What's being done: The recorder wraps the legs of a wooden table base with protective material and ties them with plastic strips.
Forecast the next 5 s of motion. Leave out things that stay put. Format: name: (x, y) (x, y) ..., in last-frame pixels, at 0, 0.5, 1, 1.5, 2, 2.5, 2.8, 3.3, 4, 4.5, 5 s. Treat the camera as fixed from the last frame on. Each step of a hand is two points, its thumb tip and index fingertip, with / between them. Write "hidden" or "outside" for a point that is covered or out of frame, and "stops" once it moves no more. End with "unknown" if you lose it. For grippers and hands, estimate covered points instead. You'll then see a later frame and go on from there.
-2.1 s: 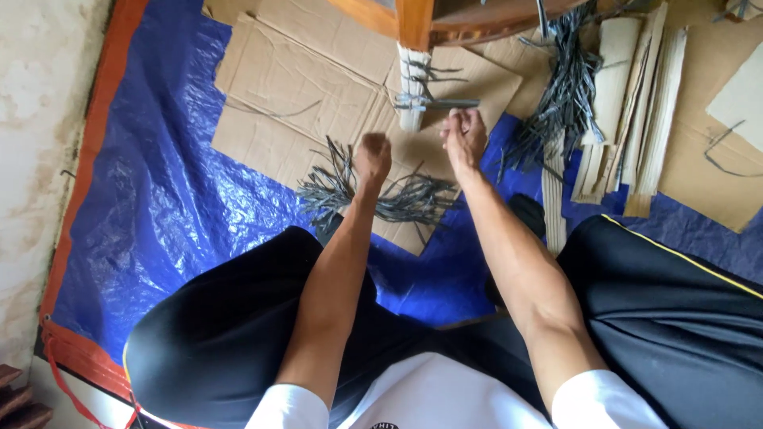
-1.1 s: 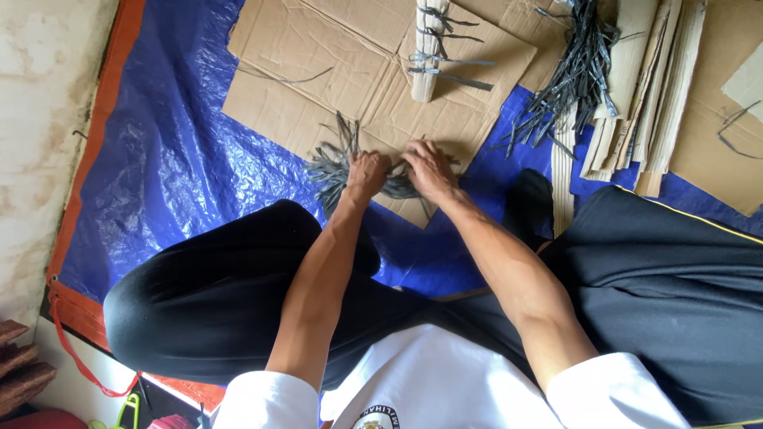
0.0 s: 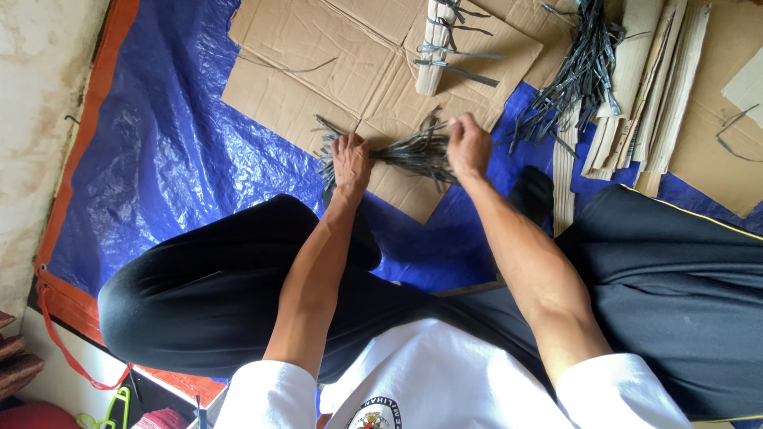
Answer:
small tied bundle of grey plastic strips: (379, 155) (343, 134) (335, 130) stops
single grey plastic strip: (434, 129) (483, 99) (454, 104) (434, 100) (420, 102) (413, 109) (409, 109) (409, 107) (416, 107) (419, 98) (415, 94)
left hand: (374, 160)/(373, 147) (333, 145)/(315, 124) (409, 67)/(417, 38) (415, 76)/(414, 75) (405, 107)/(408, 109) (407, 118)/(407, 119) (415, 124)/(412, 126) (401, 98)/(397, 95) (412, 103)/(413, 120) (384, 92)/(390, 93) (372, 86)/(380, 88)
right hand: (450, 119)/(452, 124) (537, 129)/(533, 127) (469, 95)/(466, 96) (457, 85)/(455, 77) (438, 103)/(436, 97) (424, 107)/(420, 102) (422, 109)/(412, 99) (421, 119)/(413, 114) (422, 119)/(422, 111) (456, 95)/(451, 99) (452, 105)/(446, 116)

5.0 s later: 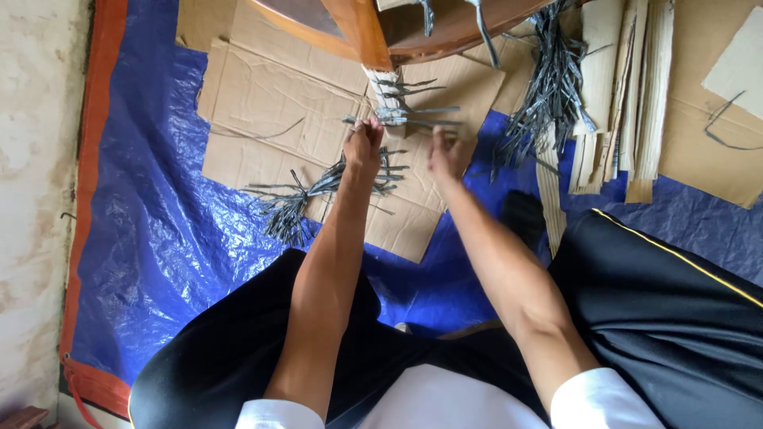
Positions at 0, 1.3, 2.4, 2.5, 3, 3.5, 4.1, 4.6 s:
small tied bundle of grey plastic strips: (314, 191) (314, 191) (314, 191) (314, 191) (314, 191) (314, 191) (314, 191) (339, 197)
single grey plastic strip: (399, 124) (399, 132) (401, 129) (401, 129) (402, 129) (400, 129) (414, 133) (414, 133)
left hand: (358, 122)/(365, 123) (395, 128)/(399, 133) (397, 131)/(393, 130) (396, 131)/(392, 131) (400, 133)/(398, 130) (395, 133)/(390, 132) (347, 144)/(339, 129) (342, 198)/(343, 187)
right hand: (437, 129)/(433, 141) (401, 136)/(393, 143) (413, 125)/(407, 132) (412, 123)/(407, 131) (413, 123)/(405, 132) (417, 117)/(416, 118) (451, 128)/(443, 135) (428, 167)/(429, 172)

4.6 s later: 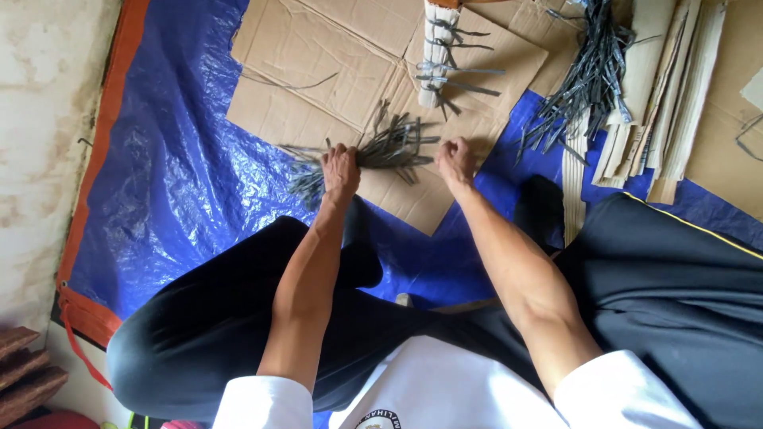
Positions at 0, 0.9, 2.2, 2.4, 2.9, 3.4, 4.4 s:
small tied bundle of grey plastic strips: (354, 158) (364, 147) (323, 137) (315, 121) (310, 126) stops
single grey plastic strip: hidden (401, 148) (456, 123) (448, 127) (434, 167) (413, 103) (415, 120)
left hand: (353, 163)/(356, 152) (365, 154)/(365, 137) (303, 146)/(309, 137) (312, 130)/(282, 105) (408, 105)/(413, 98) (397, 109)/(397, 107) (404, 137)/(404, 139)
right hand: (444, 142)/(444, 148) (426, 138)/(426, 139) (543, 117)/(536, 118) (536, 100)/(539, 96) (439, 110)/(439, 110) (458, 115)/(453, 114) (425, 135)/(417, 120)

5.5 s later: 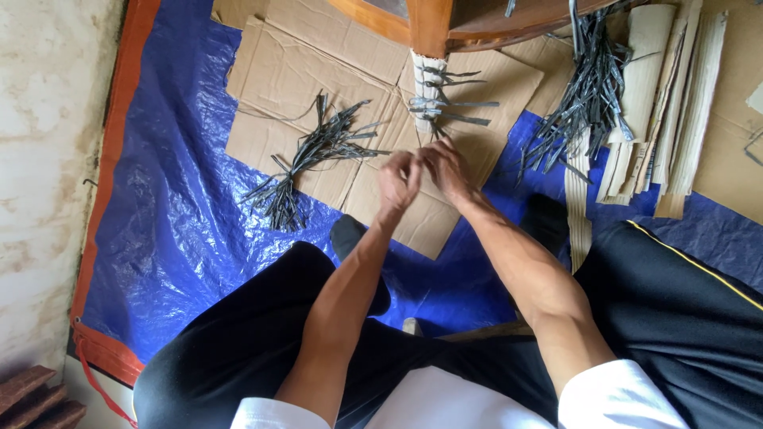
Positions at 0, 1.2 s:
left hand: (421, 157)/(421, 158) (394, 127)/(403, 130)
right hand: (424, 158)/(420, 153) (454, 144)/(450, 154)

